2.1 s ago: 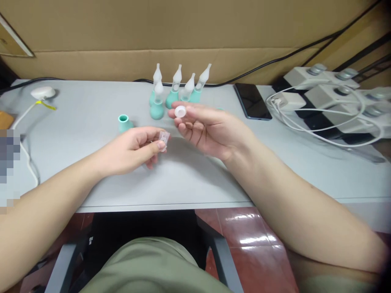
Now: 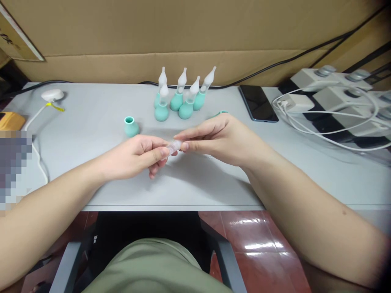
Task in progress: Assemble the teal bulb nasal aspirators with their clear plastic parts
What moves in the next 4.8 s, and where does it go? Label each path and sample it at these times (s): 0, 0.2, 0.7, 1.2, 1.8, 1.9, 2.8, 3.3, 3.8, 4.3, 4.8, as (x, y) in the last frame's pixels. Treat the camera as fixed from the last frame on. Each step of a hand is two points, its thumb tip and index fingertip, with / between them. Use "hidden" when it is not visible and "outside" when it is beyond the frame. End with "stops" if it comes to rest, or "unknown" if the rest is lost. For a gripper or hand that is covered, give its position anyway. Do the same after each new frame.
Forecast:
white pointed nozzle tip: (177, 146) (177, 151) (170, 131) (150, 124) (158, 128) (160, 129) (164, 132) stops
clear plastic chamber: (170, 149) (170, 152) (165, 137) (158, 138) (164, 143) (166, 144) (167, 146) stops
left hand: (183, 153)/(162, 165) (183, 156)/(164, 167) (178, 136)/(167, 146) (168, 136)/(162, 140) (180, 149)/(169, 142) (181, 153)/(170, 143) (178, 155)/(172, 149) (175, 151)/(173, 146) (172, 150)/(172, 149) (173, 149)/(172, 151) (173, 151)/(174, 154)
right hand: (173, 147)/(175, 141) (172, 152)/(172, 145) (167, 137)/(160, 126) (173, 145)/(165, 150) (168, 145)/(171, 139) (166, 146)/(168, 141) (161, 154)/(173, 142) (158, 150)/(171, 143) (159, 151)/(170, 139) (158, 149)/(175, 141) (163, 154)/(173, 143)

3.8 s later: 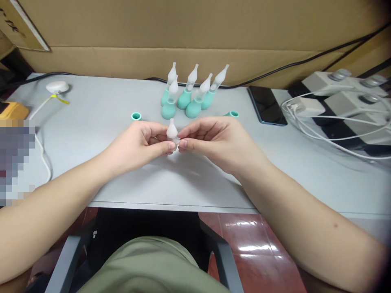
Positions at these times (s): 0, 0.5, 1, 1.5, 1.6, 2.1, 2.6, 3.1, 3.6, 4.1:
white pointed nozzle tip: (172, 129) (173, 130) (173, 131) (172, 134) (172, 134) (170, 127) (170, 128) (170, 129) (170, 128) (174, 84)
clear plastic chamber: (174, 144) (174, 145) (175, 145) (172, 148) (172, 149) (175, 139) (175, 140) (177, 140) (175, 142) (171, 103)
left hand: (179, 148)/(179, 148) (181, 148)/(179, 150) (181, 150)/(181, 153) (176, 153)/(175, 156) (176, 152)/(174, 155) (191, 149)/(180, 137) (188, 147)/(175, 141) (191, 148)/(177, 137) (181, 145)/(175, 147) (143, 135)/(129, 124)
right hand: (167, 150)/(178, 137) (167, 147)/(183, 139) (172, 153)/(181, 142) (168, 154)/(180, 143) (167, 151)/(180, 143) (166, 142)/(181, 136) (169, 140)/(181, 139) (168, 142)/(182, 137) (164, 148)/(163, 128) (163, 113)/(163, 88)

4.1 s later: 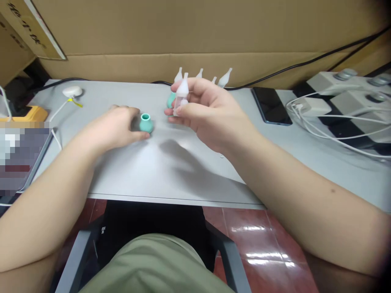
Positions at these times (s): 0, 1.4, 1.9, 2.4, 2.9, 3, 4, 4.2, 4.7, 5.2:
white pointed nozzle tip: (183, 87) (184, 101) (182, 107) (182, 106) (173, 99) (151, 82) (138, 68) stops
clear plastic chamber: (180, 104) (170, 113) (169, 118) (169, 115) (164, 112) (150, 99) (140, 79) stops
teal rubber bulb: (146, 125) (160, 123) (160, 126) (156, 127) (155, 124) (149, 121) (143, 91) stops
teal rubber bulb: (177, 110) (177, 110) (177, 110) (177, 110) (177, 110) (177, 110) (177, 110) (176, 111) (173, 147) (167, 153)
clear plastic chamber: (180, 99) (180, 99) (180, 99) (180, 99) (180, 99) (180, 99) (180, 99) (181, 99) (183, 127) (177, 132)
white pointed nozzle tip: (181, 89) (181, 89) (181, 89) (181, 89) (181, 89) (181, 89) (180, 86) (185, 88) (188, 114) (181, 123)
left hand: (151, 135)/(138, 124) (170, 125)/(161, 128) (172, 124)/(164, 133) (185, 124)/(166, 135) (173, 122)/(164, 121) (165, 107)/(155, 104) unknown
right hand: (172, 114)/(172, 91) (170, 114)/(175, 102) (169, 121)/(171, 112) (168, 121)/(171, 108) (158, 123)/(167, 94) (170, 101)/(184, 66) (176, 91)/(177, 88) (177, 90)/(181, 93) (177, 99)/(185, 114) (170, 110)/(181, 124)

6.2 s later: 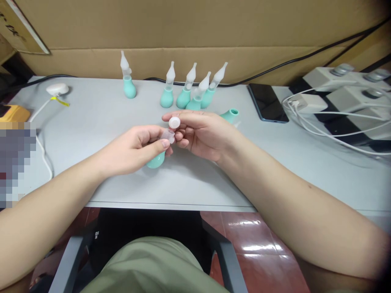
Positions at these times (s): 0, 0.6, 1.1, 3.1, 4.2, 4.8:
teal rubber bulb: (156, 158) (141, 135) (141, 147) (149, 141) (150, 117) (148, 110)
clear plastic chamber: (168, 137) (148, 124) (155, 125) (164, 134) (161, 144) (161, 138)
white pointed nozzle tip: (175, 123) (166, 131) (160, 139) hidden hidden hidden
left hand: (179, 142)/(168, 151) (174, 134)/(164, 129) (150, 139)/(165, 127) (165, 139)/(166, 138) (152, 120)/(154, 109) (161, 148)/(176, 116)
right hand: (164, 121)/(167, 121) (152, 126)/(163, 128) (161, 143)/(159, 146) (150, 124)/(172, 132) (161, 152)/(152, 144) (159, 144)/(168, 132)

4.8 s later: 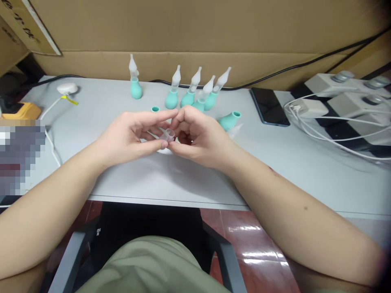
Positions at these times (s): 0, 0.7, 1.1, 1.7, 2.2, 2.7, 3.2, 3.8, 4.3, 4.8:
clear plastic chamber: (167, 137) (162, 124) (163, 129) (164, 129) (163, 132) (164, 132) (162, 129) (162, 129) (162, 129) (155, 125)
small clear valve ring: hidden (168, 126) (170, 128) (170, 129) (171, 130) (171, 131) (169, 128) (169, 129) (169, 129) (176, 138)
left hand: (167, 147)/(182, 117) (169, 137)/(164, 121) (172, 139)/(166, 127) (172, 138)/(169, 128) (168, 140)/(169, 130) (167, 140)/(172, 131) (169, 139)/(167, 129) (166, 137)/(167, 127) (166, 139)/(170, 127) (159, 133)/(159, 122)
right hand: (165, 143)/(174, 131) (165, 128)/(169, 132) (169, 132)/(173, 134) (169, 131)/(175, 135) (172, 134)/(173, 136) (170, 134)/(173, 137) (160, 133)/(169, 130) (168, 130)/(171, 136) (165, 135)/(174, 135) (181, 141)/(181, 143)

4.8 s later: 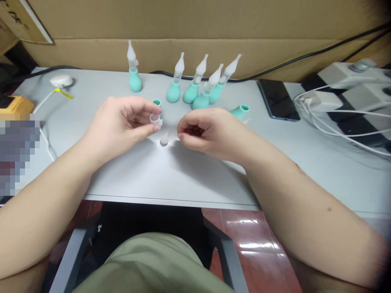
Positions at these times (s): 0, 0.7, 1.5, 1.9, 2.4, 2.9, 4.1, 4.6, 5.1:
clear plastic chamber: (156, 120) (162, 122) (163, 124) (162, 129) (161, 136) stops
white pointed nozzle tip: (164, 138) (164, 138) (164, 138) (171, 126) (165, 122) (165, 126) (164, 129) (165, 130) (162, 127)
small clear valve ring: (178, 133) (169, 154) stops
left hand: (160, 128)/(160, 117) (160, 129)/(166, 119) (155, 133)/(164, 119) (164, 139)/(176, 123) (173, 131)/(172, 122) (176, 143)/(168, 120) (174, 133)/(166, 127) (175, 137)/(168, 129) (179, 135)/(162, 128)
right hand: (183, 137)/(184, 139) (179, 138)/(178, 141) (171, 137)/(163, 140) (169, 125)/(175, 120) (169, 120)/(176, 115) (170, 121)/(165, 129) (170, 124)/(170, 131) (173, 129)/(174, 134) (163, 122)/(167, 126)

